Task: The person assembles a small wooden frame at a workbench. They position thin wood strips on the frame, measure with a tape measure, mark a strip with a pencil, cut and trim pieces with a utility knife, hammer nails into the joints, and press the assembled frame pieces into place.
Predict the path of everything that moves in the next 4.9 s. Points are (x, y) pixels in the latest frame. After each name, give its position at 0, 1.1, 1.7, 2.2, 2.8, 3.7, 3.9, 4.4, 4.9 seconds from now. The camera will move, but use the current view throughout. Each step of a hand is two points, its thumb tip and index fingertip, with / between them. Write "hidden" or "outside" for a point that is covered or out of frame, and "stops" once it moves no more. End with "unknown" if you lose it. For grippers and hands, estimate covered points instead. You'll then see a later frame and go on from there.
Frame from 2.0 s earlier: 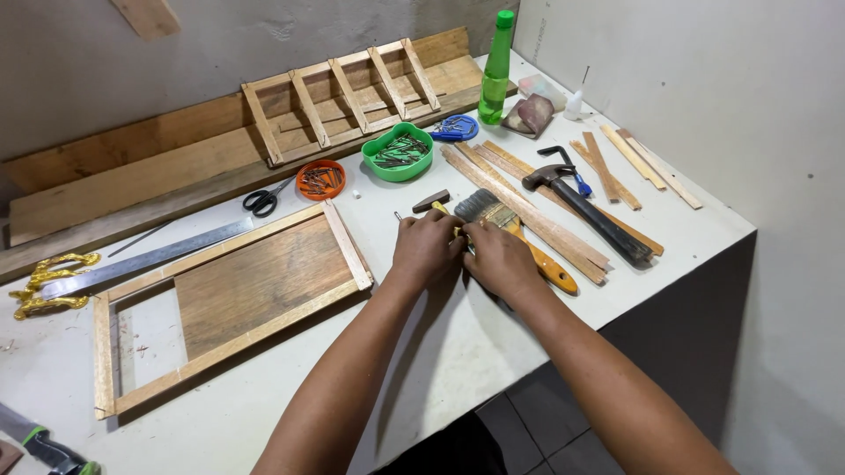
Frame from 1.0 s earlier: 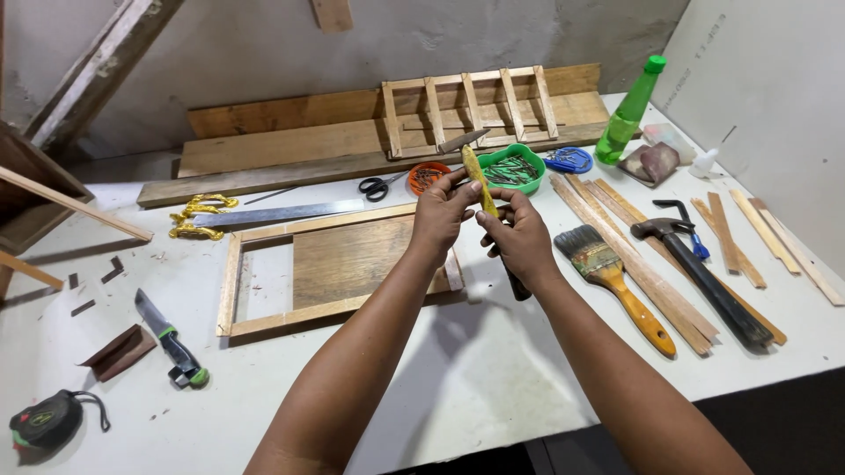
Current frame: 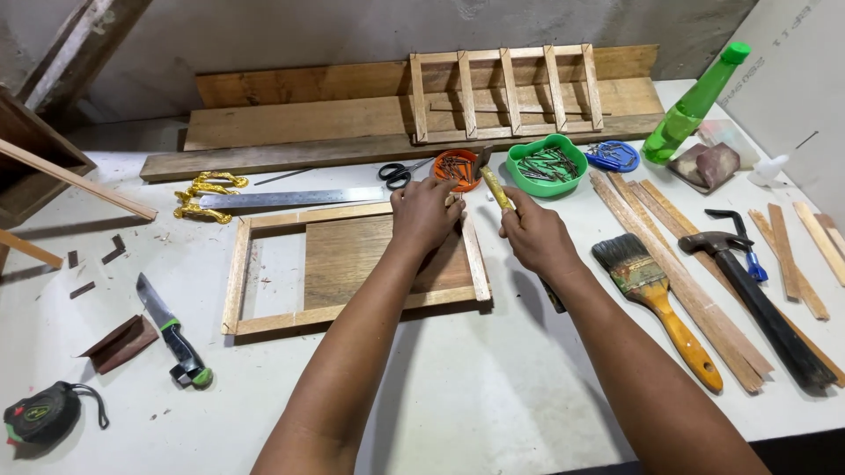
small hammer with yellow and black handle: (516, 224) (503, 223) (502, 221) (499, 222) (498, 224) (578, 272) (579, 270) (584, 277) (591, 288)
short pale wood strip: (474, 253) (474, 253) (474, 253) (474, 253) (474, 253) (474, 253) (474, 253) (471, 245) (468, 236)
left hand: (463, 205)/(456, 183) (467, 205)/(457, 192) (467, 205)/(456, 192) (466, 204)/(457, 192) (464, 204)/(454, 192) (549, 240)/(544, 211) (557, 238)/(546, 211) (524, 221)/(521, 205) (472, 293)/(469, 275)
right hand: (506, 213)/(505, 195) (493, 219)/(483, 183) (492, 221)/(483, 186) (492, 222)/(484, 185) (489, 219)/(488, 185) (566, 265)/(578, 247) (565, 265)/(578, 251) (531, 258)/(539, 229) (488, 285)/(490, 273)

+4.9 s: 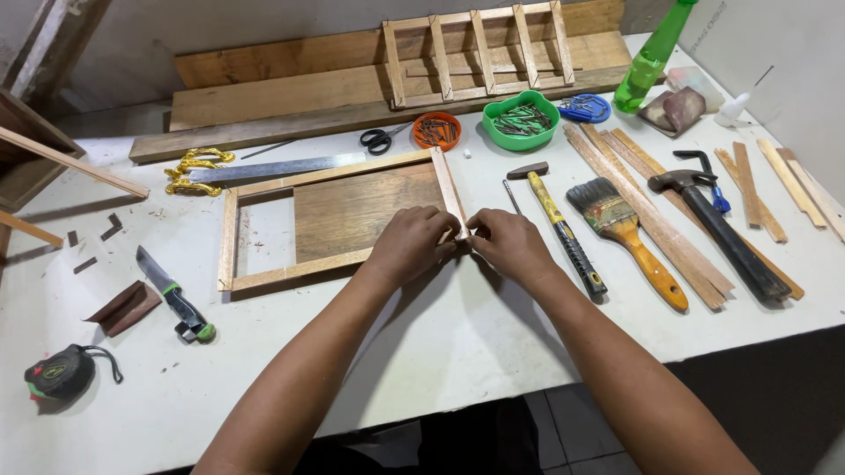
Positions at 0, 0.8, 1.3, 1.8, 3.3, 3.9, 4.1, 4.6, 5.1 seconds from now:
black and green tape measure: (61, 373) (61, 373) (61, 373) (61, 373) (51, 367) (38, 344) (90, 311) (282, 233) (448, 230)
left hand: (456, 247)/(452, 231) (451, 248)/(455, 231) (458, 240)/(455, 231) (454, 239)/(454, 229) (54, 395)/(19, 352) (14, 346)/(22, 338) (69, 310)/(79, 300) (266, 229)/(273, 226) (414, 145)/(417, 146)
right hand: (470, 239)/(472, 229) (467, 241)/(470, 232) (465, 238)/(468, 230) (469, 237)/(472, 230) (60, 390)/(22, 348) (10, 384)/outside (51, 345)/(44, 300) (245, 254)/(254, 212) (431, 201)/(425, 201)

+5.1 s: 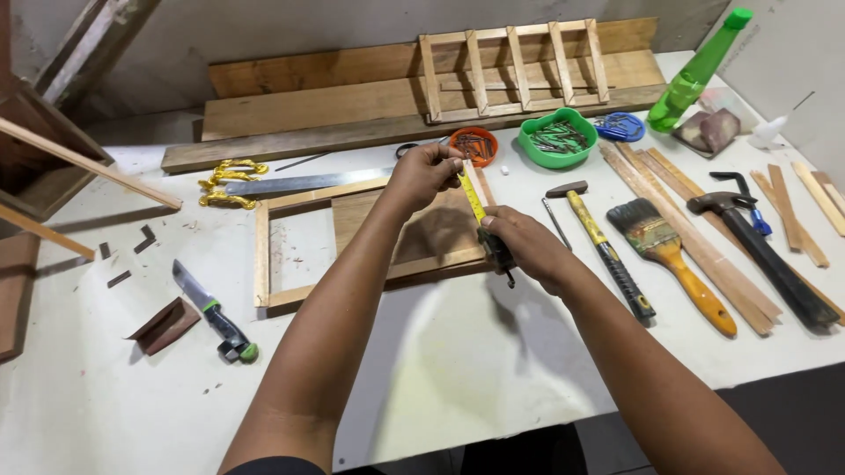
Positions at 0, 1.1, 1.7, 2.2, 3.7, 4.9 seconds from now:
black and green tape measure: (495, 247) (517, 227) (510, 217) (522, 267) (381, 224) (70, 381)
left hand: (461, 160)/(462, 161) (483, 159)/(481, 163) (482, 161)/(477, 166) (476, 165)/(473, 165) (373, 195)/(375, 210) (68, 386)/(68, 377)
right hand: (488, 219)/(477, 218) (514, 191)/(505, 214) (501, 186)/(499, 209) (511, 235)/(508, 253) (365, 201)/(367, 190) (81, 399)/(34, 365)

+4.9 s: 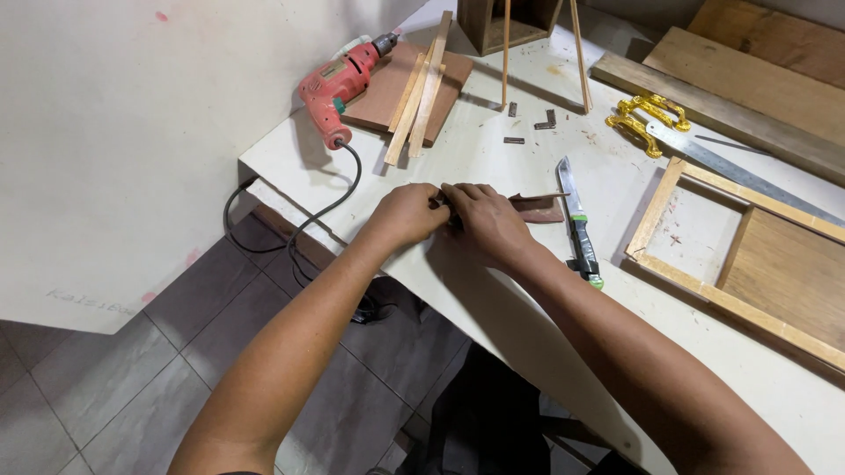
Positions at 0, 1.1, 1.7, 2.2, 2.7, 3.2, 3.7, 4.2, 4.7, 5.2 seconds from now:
black and green tape measure: (449, 211) (465, 230) stops
left hand: (444, 213)/(438, 203) outside outside outside outside outside outside outside outside outside
right hand: (450, 230)/(446, 184) outside outside outside outside outside outside outside outside outside

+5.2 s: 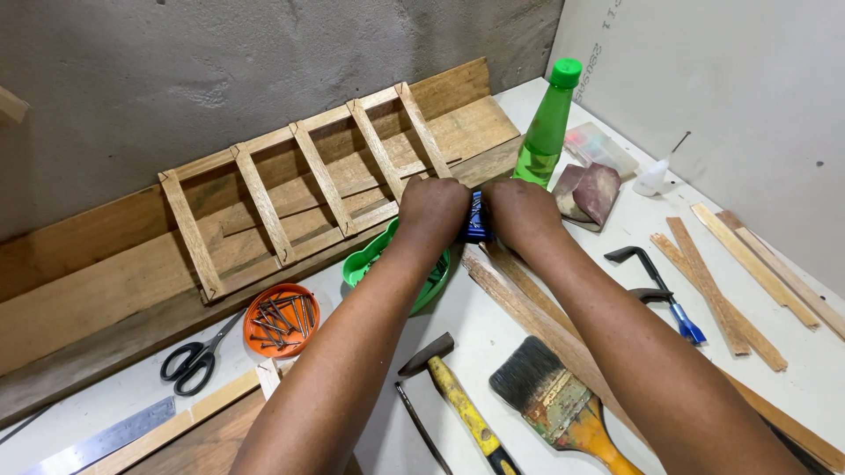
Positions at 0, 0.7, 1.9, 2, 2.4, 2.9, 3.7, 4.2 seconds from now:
small nail: hidden hidden (483, 201) (481, 214) (433, 322) outside outside outside
left hand: (451, 208)/(453, 214) (463, 203)/(469, 200) (481, 207)/(475, 201) (478, 221)/(471, 213) (429, 342)/(412, 322) outside outside outside
right hand: (495, 217)/(489, 209) (498, 222)/(501, 204) (490, 212)/(491, 198) (486, 228)/(488, 205) (424, 345)/(424, 320) outside outside outside

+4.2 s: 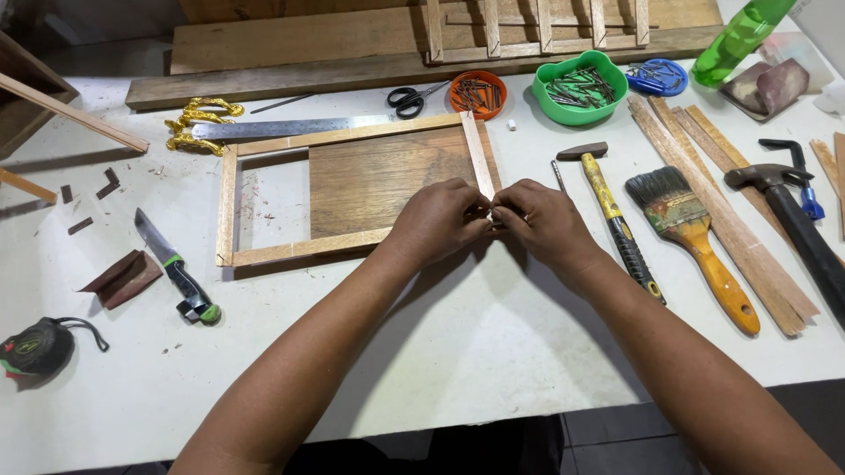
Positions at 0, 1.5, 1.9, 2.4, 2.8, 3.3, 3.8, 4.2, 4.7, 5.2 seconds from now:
small hammer with yellow and black handle: (614, 218) (614, 218) (605, 206) (574, 209) (574, 217) (576, 219) (570, 227) (580, 216) (582, 206) (577, 213)
left hand: (490, 222)/(481, 210) (597, 219)/(604, 203) (589, 202)/(595, 177) (498, 198)/(496, 185) (499, 237)/(479, 198) (500, 231)/(480, 208) (498, 235)/(480, 214) (492, 232)/(478, 210) (490, 229)/(478, 210) (495, 235)/(479, 210)
right hand: (494, 214)/(495, 206) (621, 238)/(622, 211) (595, 218)/(613, 185) (560, 206)/(561, 184) (549, 218)/(544, 195) (551, 225)/(541, 197) (545, 231)/(539, 204) (559, 212)/(554, 177) (559, 210)/(555, 175) (553, 215)/(546, 182)

